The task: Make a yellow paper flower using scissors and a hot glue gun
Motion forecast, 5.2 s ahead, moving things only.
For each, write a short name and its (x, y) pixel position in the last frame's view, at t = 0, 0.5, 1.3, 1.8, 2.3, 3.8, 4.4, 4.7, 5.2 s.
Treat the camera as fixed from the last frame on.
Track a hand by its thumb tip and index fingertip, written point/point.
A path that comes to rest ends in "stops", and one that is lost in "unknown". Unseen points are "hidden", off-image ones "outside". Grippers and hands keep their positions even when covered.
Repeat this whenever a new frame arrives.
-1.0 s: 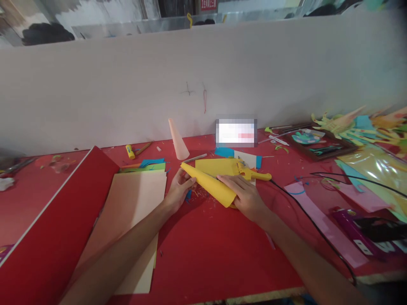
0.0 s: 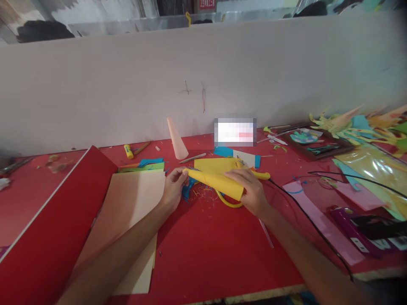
yellow paper cone: (218, 182) (216, 176) (215, 171) (216, 171) (214, 173) (200, 190) (203, 196) (208, 189) (213, 183)
left hand: (189, 171)/(187, 175) (186, 170)/(185, 173) (185, 169)/(181, 175) (185, 169)/(184, 174) (183, 168)/(182, 173) (192, 174)/(190, 171) (199, 179)/(195, 171) (191, 174)/(190, 163) (185, 169)/(183, 171)
right hand: (231, 184)/(223, 175) (243, 173)/(237, 170) (230, 179)/(236, 189) (235, 173)/(242, 186) (231, 178)/(238, 187) (219, 197)/(209, 179) (204, 204)/(204, 187) (214, 192)/(211, 180) (221, 187)/(218, 178)

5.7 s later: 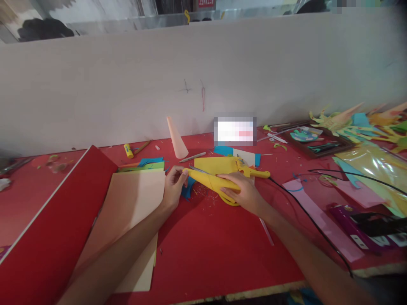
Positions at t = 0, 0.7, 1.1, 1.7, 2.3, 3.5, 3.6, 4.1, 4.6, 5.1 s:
yellow paper cone: (213, 182) (215, 171) (217, 170) (216, 172) stops
right hand: (221, 186)/(217, 178) (231, 176)/(232, 182) (234, 173)/(237, 183) (227, 183)/(228, 161) (231, 178)/(225, 168) (235, 175)/(229, 172) (234, 176)/(227, 175) (235, 174)/(227, 173) (235, 174)/(228, 172) (233, 176)/(225, 175)

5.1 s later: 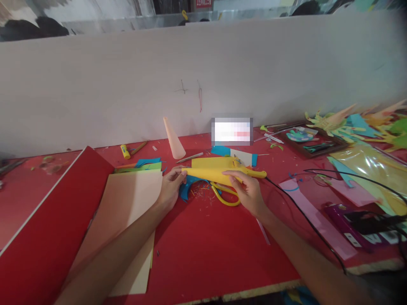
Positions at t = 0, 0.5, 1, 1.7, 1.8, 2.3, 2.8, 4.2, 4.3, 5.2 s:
right hand: (230, 176)/(222, 176) (229, 175)/(221, 176) (232, 173)/(226, 166) (235, 170)/(234, 161) (239, 167)/(238, 164) (257, 161)/(247, 175) (250, 163)/(244, 164) (252, 163)/(252, 186) (259, 161)/(248, 183) (232, 172)/(236, 181)

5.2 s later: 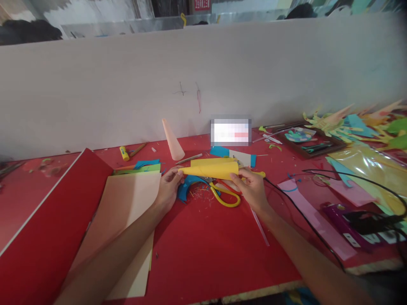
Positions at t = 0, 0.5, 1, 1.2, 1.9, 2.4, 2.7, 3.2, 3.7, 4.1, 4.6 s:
right hand: (231, 173)/(235, 182) (233, 172)/(238, 182) (239, 169)/(237, 180) (228, 176)/(234, 186) (230, 172)/(237, 184) (224, 177)/(223, 181) (224, 177)/(230, 186) (226, 176)/(232, 186) (229, 174)/(230, 182) (229, 174)/(235, 186) (235, 171)/(240, 181)

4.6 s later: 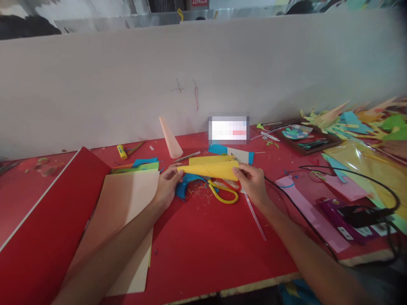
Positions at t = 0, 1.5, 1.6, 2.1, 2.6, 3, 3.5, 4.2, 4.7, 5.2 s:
yellow paper cone: (212, 170) (202, 174) (202, 174) (201, 175) (201, 175) (201, 175) (205, 172) (210, 173) stops
left hand: (183, 170)/(181, 172) (188, 173)/(182, 165) (187, 173)/(181, 166) (187, 172)/(180, 167) (187, 172)/(180, 169) (187, 173)/(180, 169) (177, 166)/(169, 164) (184, 170)/(182, 168) (189, 174)/(190, 171) (199, 185)/(201, 180)
right hand: (233, 168)/(237, 178) (218, 186)/(212, 191) (218, 186)/(213, 192) (217, 188)/(216, 196) (217, 188)/(217, 196) (217, 188)/(216, 196) (222, 178)/(223, 186) (231, 166)/(234, 177) (229, 169)/(227, 168) (230, 173)/(228, 158)

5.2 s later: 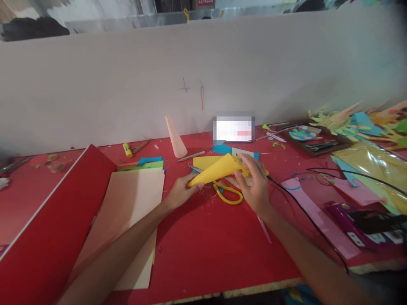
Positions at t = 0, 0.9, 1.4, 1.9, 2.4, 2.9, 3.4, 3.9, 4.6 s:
yellow paper cone: (216, 171) (215, 178) (215, 181) (216, 180) (216, 178) (216, 172) (217, 172) (207, 192) (194, 169)
left hand: (203, 184)/(205, 180) (207, 187)/(204, 170) (207, 191)/(206, 173) (207, 191)/(206, 173) (205, 189)/(205, 173) (204, 185)/(202, 170) (203, 186)/(204, 171) (220, 188)/(220, 175) (208, 173)/(200, 159)
right hand: (235, 173)/(234, 158) (215, 185)/(211, 175) (214, 185)/(211, 186) (217, 183)/(211, 187) (228, 178)/(227, 179) (232, 172)/(235, 175) (233, 169)/(233, 164) (227, 176)/(224, 169) (223, 189)/(226, 184)

